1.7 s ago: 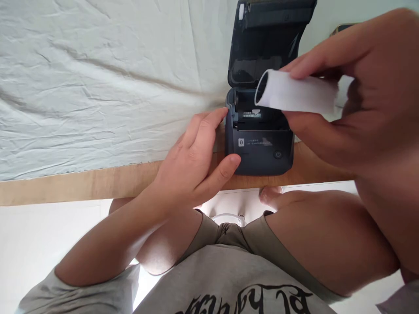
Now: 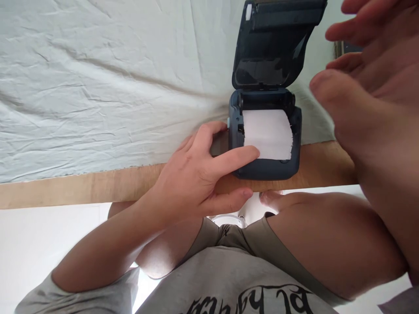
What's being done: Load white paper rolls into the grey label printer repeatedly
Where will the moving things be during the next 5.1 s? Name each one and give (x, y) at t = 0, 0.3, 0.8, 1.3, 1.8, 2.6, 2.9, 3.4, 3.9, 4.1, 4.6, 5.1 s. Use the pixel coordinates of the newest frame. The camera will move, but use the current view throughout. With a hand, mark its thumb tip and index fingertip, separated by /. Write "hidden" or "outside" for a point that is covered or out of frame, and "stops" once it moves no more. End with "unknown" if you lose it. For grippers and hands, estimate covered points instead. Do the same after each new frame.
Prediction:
thin white paper roll with wide black core: (266, 131) (267, 133) (271, 143) (271, 143) (271, 143) (271, 143) (268, 126) (265, 123) (417, 51) (371, 83) (321, 98) (326, 95)
thick white paper roll with narrow core: (418, 67) (418, 67) (418, 67) (418, 67) (418, 67) (418, 67) (418, 67) (418, 67) (418, 67) (418, 67) (418, 67) (383, 78)
left hand: (252, 191)/(258, 152) (242, 183)/(256, 154) (242, 177)/(251, 122) (255, 183)/(237, 110) (260, 183)/(233, 116) (251, 178)/(227, 112) (256, 183)/(233, 116) (258, 189)/(227, 116) (255, 186)/(227, 117) (254, 184)/(243, 115) (246, 176)/(248, 127) (246, 177)/(249, 127)
right hand: (303, 79)/(305, 33) (332, 77)/(318, 22) (267, 112)/(258, 89) (299, 93)/(282, 74) (299, 101)/(268, 98) (306, 74)/(308, 49) (269, 103)/(271, 100) (263, 123)/(260, 102) (384, 13)/(341, 65) (299, 102)/(320, 96) (295, 121)/(305, 80) (350, 88)/(381, 41)

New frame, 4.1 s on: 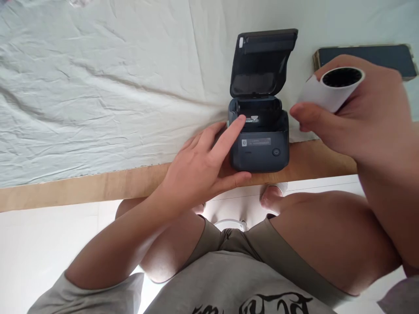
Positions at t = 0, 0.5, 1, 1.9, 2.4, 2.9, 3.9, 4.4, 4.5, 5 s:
thin white paper roll with wide black core: (331, 90) (304, 103) (306, 94) stops
thick white paper roll with narrow core: (361, 79) (361, 79) (351, 86) (346, 96) (349, 95) (282, 83) (257, 126) (262, 133) stops
left hand: (253, 177)/(241, 118) (245, 172)/(246, 128) (246, 172)/(246, 129) (245, 170)/(245, 129) (243, 169)/(244, 128) (240, 175)/(245, 128) (243, 172)/(253, 128) (233, 166)/(251, 148) stops
right hand: (282, 104)/(304, 101) (285, 122)/(291, 89) (329, 95)/(350, 58) (311, 114)/(334, 71) (315, 106)/(329, 72) (267, 100)/(252, 73) (261, 125)/(272, 137) (286, 97)/(283, 39) (283, 96)/(293, 25) (291, 95)/(301, 128)

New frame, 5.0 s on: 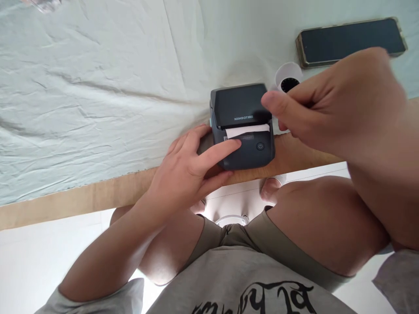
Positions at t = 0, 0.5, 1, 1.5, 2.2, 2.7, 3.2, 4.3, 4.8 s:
grey label printer: (242, 127) (242, 128) (243, 128) (242, 128) (239, 138) (239, 136) stops
thick white paper roll with narrow core: (247, 131) (247, 131) (247, 131) (247, 131) (247, 131) (247, 131) (247, 131) (303, 93) (328, 76)
left hand: (222, 166)/(236, 143) (225, 169)/(227, 120) (229, 169)/(215, 112) (240, 174)/(215, 120) (240, 175)/(213, 120) (234, 176)/(214, 123) (236, 173)/(209, 123) (240, 176)/(212, 124) (232, 171)/(210, 123)
right hand: (265, 87)/(286, 120) (246, 114)/(287, 139) (252, 107)/(285, 143) (247, 113)/(283, 138) (243, 128)/(269, 147) (243, 130)/(281, 144) (252, 95)/(267, 101) unknown

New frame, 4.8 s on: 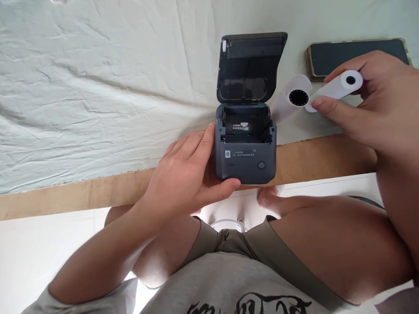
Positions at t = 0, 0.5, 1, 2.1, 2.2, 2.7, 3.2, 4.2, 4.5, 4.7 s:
thin white paper roll with wide black core: (291, 99) (291, 99) (287, 109) (289, 112) (290, 111) (288, 110) (280, 99) (247, 136) (249, 141) (250, 141)
thick white paper roll with narrow core: (336, 90) (341, 83) stops
left hand: (234, 177)/(215, 127) (232, 177)/(216, 126) (234, 177)/(215, 127) (233, 174)/(213, 125) (233, 174)/(213, 125) (235, 176)/(215, 125) (241, 181)/(216, 126) (234, 182)/(240, 149) (232, 181)/(241, 160) (232, 181)/(241, 162)
right hand: (308, 106)/(317, 85) (279, 123)/(304, 76) (279, 127)/(273, 111) (276, 129)/(280, 99) (278, 127)/(277, 100) (275, 131)/(268, 99) (273, 114)/(263, 95) (257, 134)/(255, 139) unknown

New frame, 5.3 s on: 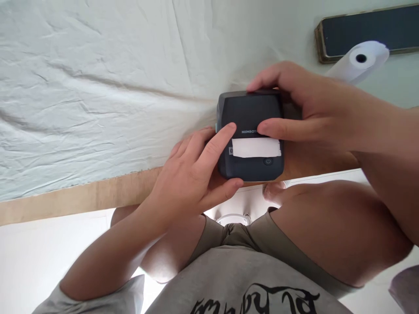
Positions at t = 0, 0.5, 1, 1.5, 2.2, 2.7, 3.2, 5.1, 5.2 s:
thin white paper roll with wide black core: (256, 147) (256, 147) (256, 147) (256, 147) (256, 147) (251, 130) hidden (307, 96) (307, 96)
thick white paper roll with narrow core: (359, 62) (359, 62) (359, 62) (359, 62) (359, 62) (359, 62) (359, 62) hidden (277, 92)
left hand: (245, 185)/(233, 127) (244, 187)/(218, 121) (241, 183)/(221, 120) (251, 181)/(228, 125) (243, 180)/(218, 121) (247, 186)/(217, 123) (243, 182)/(216, 122) (239, 179)/(217, 120) (240, 181)/(218, 121)
right hand: (250, 129)/(244, 101) (283, 105)/(262, 92) (275, 129)/(259, 114) (276, 136)/(268, 123) (286, 64)/(278, 47) (252, 127)/(242, 111) (320, 23)/(307, 18) unknown

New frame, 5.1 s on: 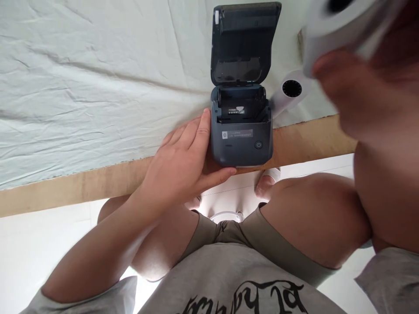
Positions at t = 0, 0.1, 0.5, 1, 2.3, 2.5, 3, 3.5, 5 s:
thick white paper roll with narrow core: hidden (265, 78) (255, 85) (240, 118) (247, 130) stops
left hand: (230, 167)/(209, 110) (231, 168)/(210, 111) (236, 171)/(212, 114) (232, 166)/(237, 127) (234, 165)/(225, 109) (235, 166)/(226, 110) (227, 168)/(215, 106) (230, 169)/(216, 113) (224, 150)/(217, 117)

